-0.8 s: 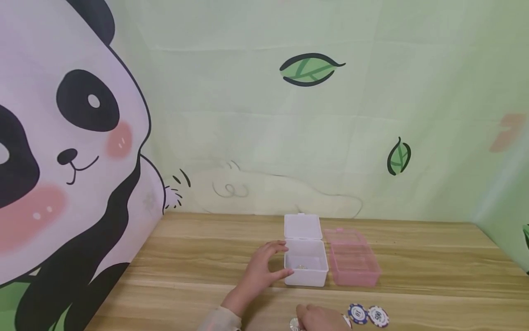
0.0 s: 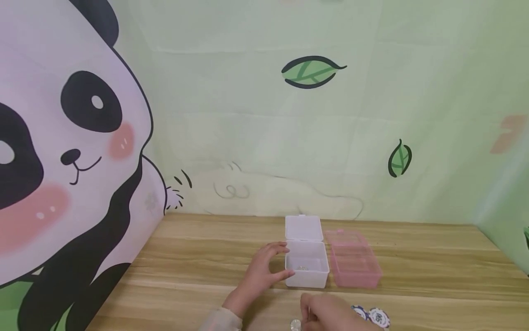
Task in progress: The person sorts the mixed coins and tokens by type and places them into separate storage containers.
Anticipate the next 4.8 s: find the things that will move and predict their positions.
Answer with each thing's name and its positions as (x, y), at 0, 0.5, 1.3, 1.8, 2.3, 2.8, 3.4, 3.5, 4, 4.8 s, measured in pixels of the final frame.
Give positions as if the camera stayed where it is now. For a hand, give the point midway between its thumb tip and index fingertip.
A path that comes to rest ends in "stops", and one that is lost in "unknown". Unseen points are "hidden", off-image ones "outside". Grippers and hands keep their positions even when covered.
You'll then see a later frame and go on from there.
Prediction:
silver coin: hidden hidden (309, 268) (304, 260) (299, 261) (296, 264) (296, 266) (297, 266) hidden hidden
right hand: (298, 312) (300, 291) (305, 260) (301, 251) (295, 252) stops

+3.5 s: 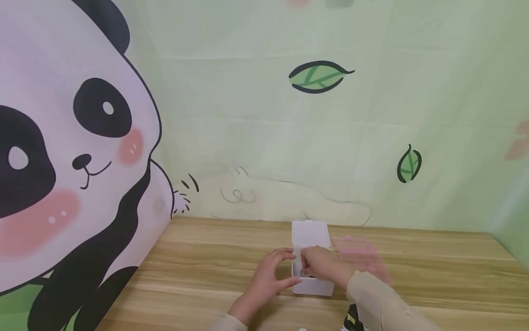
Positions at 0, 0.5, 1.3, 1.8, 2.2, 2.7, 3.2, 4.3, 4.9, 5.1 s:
right hand: (298, 263) (300, 262) (300, 261) (301, 259) (300, 262) (296, 278) (297, 302) (296, 320) stops

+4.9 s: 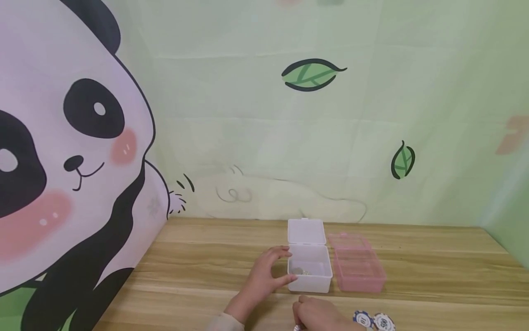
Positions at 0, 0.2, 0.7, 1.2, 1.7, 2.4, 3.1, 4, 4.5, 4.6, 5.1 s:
silver coin: (297, 328) (297, 327) (297, 328) (298, 324) (302, 292) (306, 260) (302, 263) (303, 267) (304, 270) (304, 270) hidden
right hand: (295, 315) (295, 316) (294, 315) (294, 309) (298, 281) (302, 251) (299, 252) (297, 259) stops

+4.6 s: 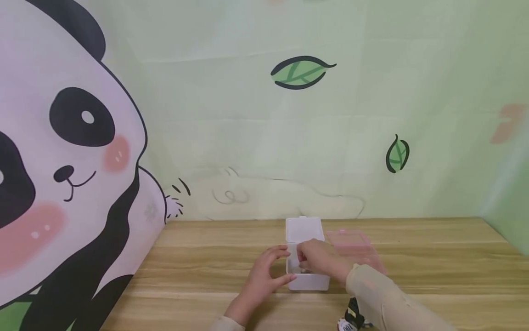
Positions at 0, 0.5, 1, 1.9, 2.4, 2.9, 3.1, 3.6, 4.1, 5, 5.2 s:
white and purple poker chip: (345, 325) (345, 325) (345, 325) (345, 325) (345, 325) hidden hidden hidden hidden (345, 317) (347, 311)
left hand: (288, 257) (288, 256) (288, 257) (317, 276) (329, 294) (332, 298) (333, 300) (332, 304) (333, 307) (335, 306) (339, 300)
right hand: (296, 256) (294, 255) (297, 255) (323, 253) (340, 253) (354, 251) (358, 252) stops

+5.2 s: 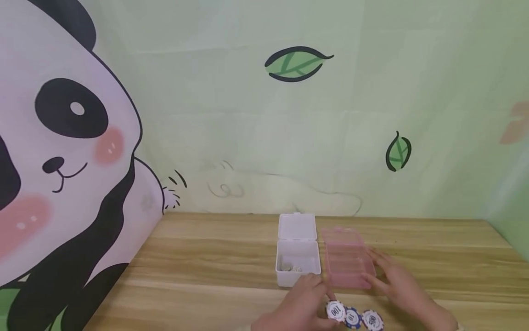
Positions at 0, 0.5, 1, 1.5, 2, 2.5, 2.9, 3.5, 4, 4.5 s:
white and purple poker chip: (336, 311) (340, 287) (339, 266) (339, 261) (342, 257) (339, 265) stops
left hand: (328, 300) (329, 278) (329, 259) (330, 253) (332, 250) (332, 252) (335, 250) (335, 268) (334, 289) (335, 312)

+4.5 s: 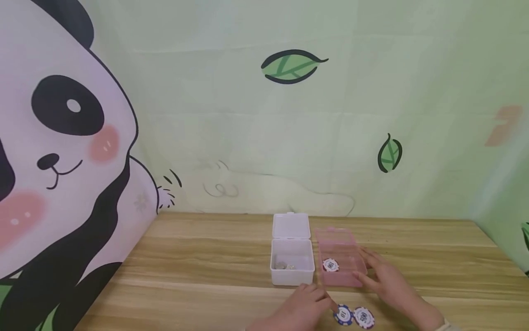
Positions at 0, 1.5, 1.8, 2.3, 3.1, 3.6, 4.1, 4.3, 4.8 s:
green poker chip: hidden hidden hidden outside (334, 300) (335, 280) (335, 268) (338, 264) (340, 259)

